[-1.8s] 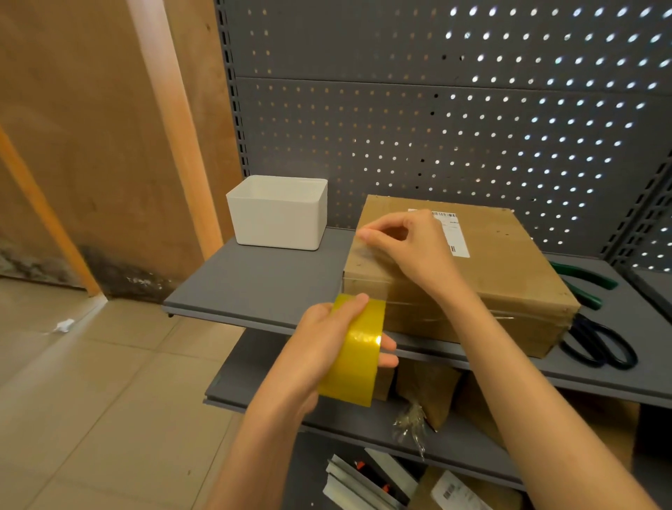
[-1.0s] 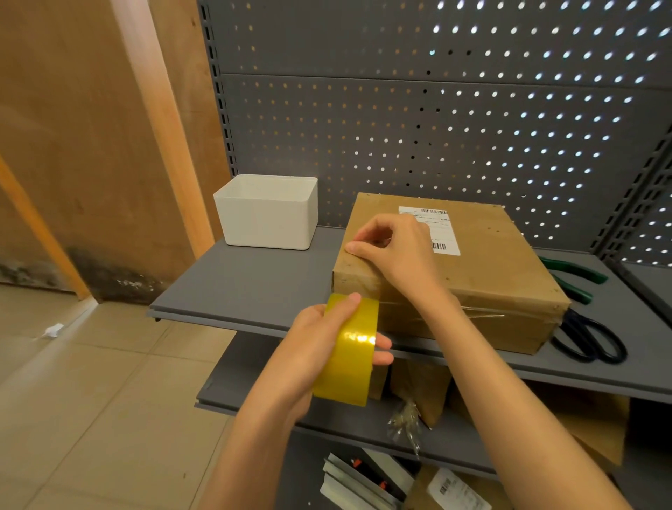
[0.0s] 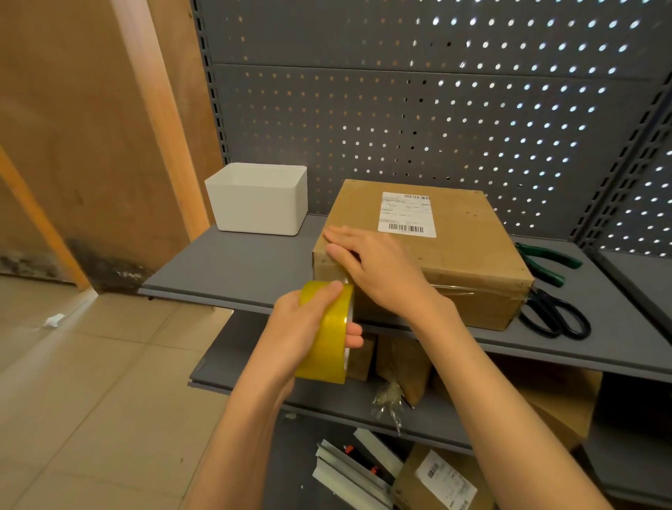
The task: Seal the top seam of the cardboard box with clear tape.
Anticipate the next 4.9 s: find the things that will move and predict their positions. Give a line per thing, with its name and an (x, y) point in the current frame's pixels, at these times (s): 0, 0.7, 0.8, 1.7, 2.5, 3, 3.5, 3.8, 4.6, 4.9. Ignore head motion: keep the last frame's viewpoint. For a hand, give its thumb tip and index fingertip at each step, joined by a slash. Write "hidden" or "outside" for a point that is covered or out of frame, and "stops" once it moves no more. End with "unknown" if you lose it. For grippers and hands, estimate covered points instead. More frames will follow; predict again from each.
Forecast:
yellowish roll of clear tape: (326, 331) (324, 346) (324, 347) (324, 350) (324, 346) (317, 341) stops
dark-handled scissors: (549, 309) (549, 309) (549, 309) (549, 309) (537, 303) (554, 287) (468, 241) (432, 294) (402, 305) (393, 303)
left hand: (340, 279)/(349, 301) (327, 293)/(336, 311) (327, 289)/(338, 310) (334, 288)/(313, 283) (322, 275)/(317, 281) (311, 273)/(321, 274) (319, 269)/(318, 273) stops
right hand: (329, 243)/(320, 227) (330, 242)/(324, 241) (331, 243)/(324, 241) (341, 229)/(333, 216) (548, 293)/(555, 300) (560, 291)/(582, 299) (450, 270)/(472, 246) (423, 327)/(446, 296) (397, 320)/(414, 317) (383, 315)/(401, 316)

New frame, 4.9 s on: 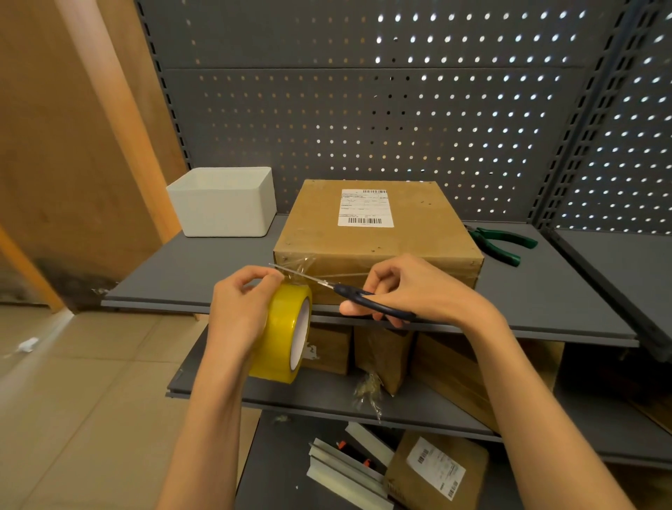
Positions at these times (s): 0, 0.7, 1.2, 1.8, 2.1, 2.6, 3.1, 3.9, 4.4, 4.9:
yellowish roll of clear tape: (281, 332) (277, 336) (254, 303) (215, 243) (222, 245) (227, 257) stops
dark-handled scissors: (350, 292) (344, 302) (322, 269) (324, 244) (328, 237) (415, 188) (507, 244) (495, 290) stops
left hand: (278, 266)/(283, 269) (265, 273)/(248, 267) (249, 251)/(245, 262) (205, 222)/(202, 211) (229, 239)/(229, 229) (239, 259)/(237, 252) (241, 259)/(239, 251) (246, 233)/(250, 210) (285, 247)/(296, 218) (289, 237)/(302, 218)
right hand: (339, 305)/(361, 305) (333, 321)/(356, 315) (314, 298)/(339, 285) (311, 269)/(339, 261) (318, 261)/(344, 256) (404, 206)/(427, 204) (510, 259)/(522, 268) (491, 206)/(485, 197) (288, 246)/(287, 220) (294, 239)/(296, 228)

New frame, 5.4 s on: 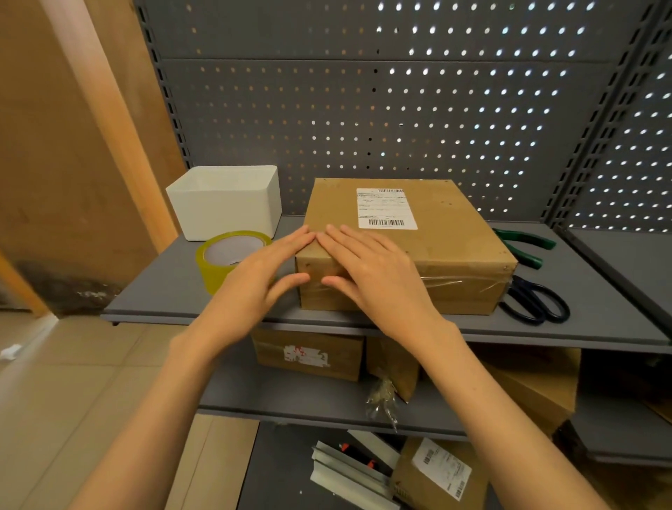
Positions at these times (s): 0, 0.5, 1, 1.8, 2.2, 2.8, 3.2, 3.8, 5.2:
yellowish roll of clear tape: (234, 261) (234, 261) (234, 261) (231, 259) (228, 239) (295, 340) (347, 363) (349, 357) (356, 352)
left hand: (310, 277)/(317, 229) (310, 271)/(311, 236) (293, 266)/(284, 232) (240, 268)/(228, 259) (244, 237)/(237, 230) (317, 325)/(310, 320) (370, 349)/(359, 342) (371, 347)/(363, 338) (380, 350)/(365, 329)
right hand: (323, 279)/(322, 233) (321, 267)/(319, 234) (321, 264)/(321, 226) (299, 236)/(291, 224) (258, 237)/(248, 205) (319, 295)/(305, 260) (368, 310)/(357, 269) (373, 304)/(368, 267) (369, 301)/(363, 301)

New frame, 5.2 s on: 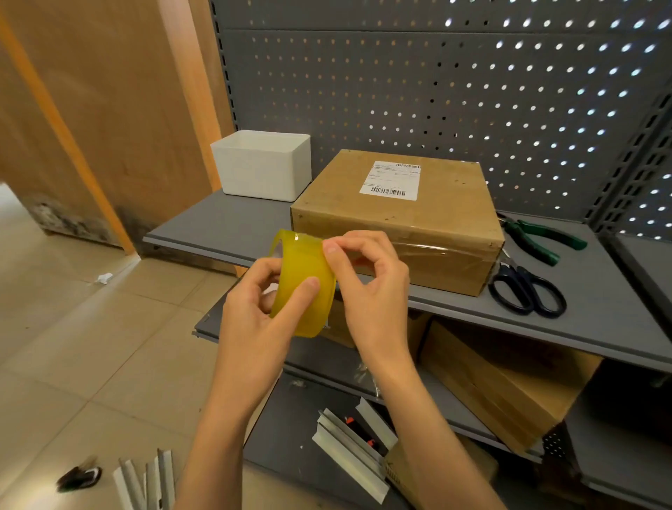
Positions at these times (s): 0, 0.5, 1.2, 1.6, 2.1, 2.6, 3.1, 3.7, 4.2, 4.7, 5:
yellowish roll of clear tape: (303, 283) (315, 289) (351, 292) (356, 298) (378, 277) (379, 273) (379, 275) (370, 320) (369, 322) (372, 326) (372, 326)
left hand: (317, 279)/(314, 264) (325, 287)/(326, 266) (360, 272)/(361, 261) (364, 259)/(376, 269) (394, 254)/(389, 246) (396, 247)/(393, 243) (396, 247)/(392, 244) (383, 269)/(388, 296) (377, 270)/(383, 294) (377, 268)/(360, 291) (368, 260)/(353, 257)
right hand: (329, 244)/(323, 244) (323, 245)/(325, 244) (356, 221)/(358, 225) (370, 208)/(372, 208) (398, 178)/(401, 184) (406, 192)/(414, 194) (385, 208)/(368, 202) (377, 219)/(367, 196) (370, 216)/(372, 189) (376, 223)/(380, 194) (392, 210)/(386, 183)

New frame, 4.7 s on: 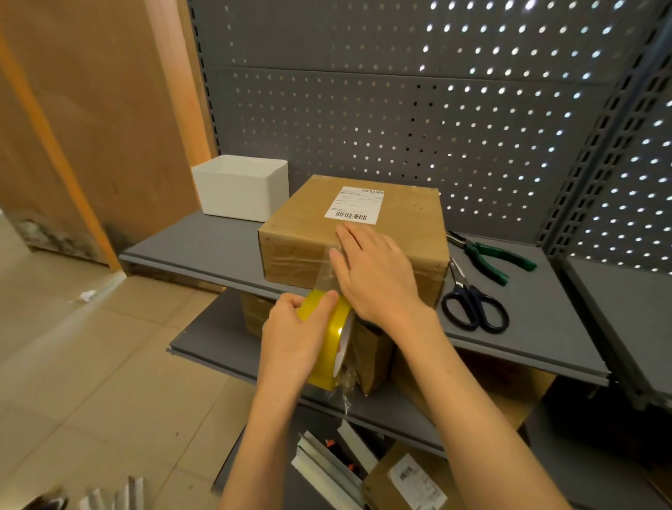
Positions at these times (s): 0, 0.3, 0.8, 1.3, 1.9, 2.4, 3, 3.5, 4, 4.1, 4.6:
dark-handled scissors: (468, 299) (468, 299) (468, 295) (474, 285) (409, 262) (438, 299) (392, 295) (393, 297) (393, 298) (393, 300) (385, 303)
left hand: (332, 285)/(317, 306) (325, 277)/(312, 275) (327, 274)/(312, 270) (328, 272)/(321, 275) (326, 267)/(324, 271) (325, 267)/(326, 269) (323, 266)/(326, 270) (321, 268)/(324, 270) (320, 268)/(324, 270) (319, 268)/(321, 271) (310, 276)/(316, 277)
right hand: (333, 244)/(339, 217) (345, 232)/(343, 207) (473, 293)/(484, 297) (478, 281)/(493, 284) (393, 288)/(423, 266) (422, 327)/(455, 302) (378, 313)/(408, 302) (381, 316)/(409, 308) (383, 319)/(410, 312) (382, 320)/(409, 313) (374, 328)/(400, 315)

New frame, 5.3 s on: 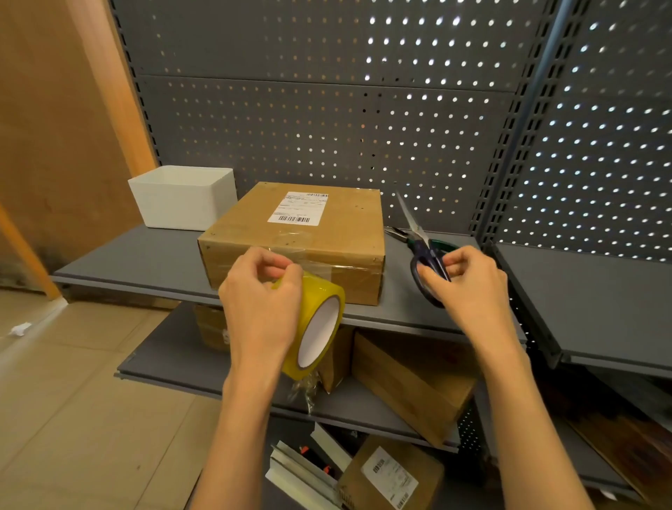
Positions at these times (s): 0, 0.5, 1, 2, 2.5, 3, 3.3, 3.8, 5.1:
yellowish roll of clear tape: (313, 326) (339, 325) (349, 321) (158, 219) (167, 241) (158, 246) stops
dark-handled scissors: (422, 249) (431, 284) (419, 287) (434, 296) stops
left hand: (289, 265)/(295, 264) (315, 268)/(320, 267) (324, 268)/(330, 263) (176, 205)/(168, 201) (188, 234)/(171, 237) (194, 246)/(174, 256) (187, 208)/(198, 205) (276, 247)/(293, 232) (292, 261)/(300, 222)
right hand: (414, 262)/(437, 262) (430, 289)/(446, 284) (422, 289)/(434, 286) (331, 212)/(332, 211) (310, 217)/(313, 214) (316, 220)/(315, 220) (306, 216)/(305, 208) (303, 247)/(303, 225) (298, 256)/(299, 233)

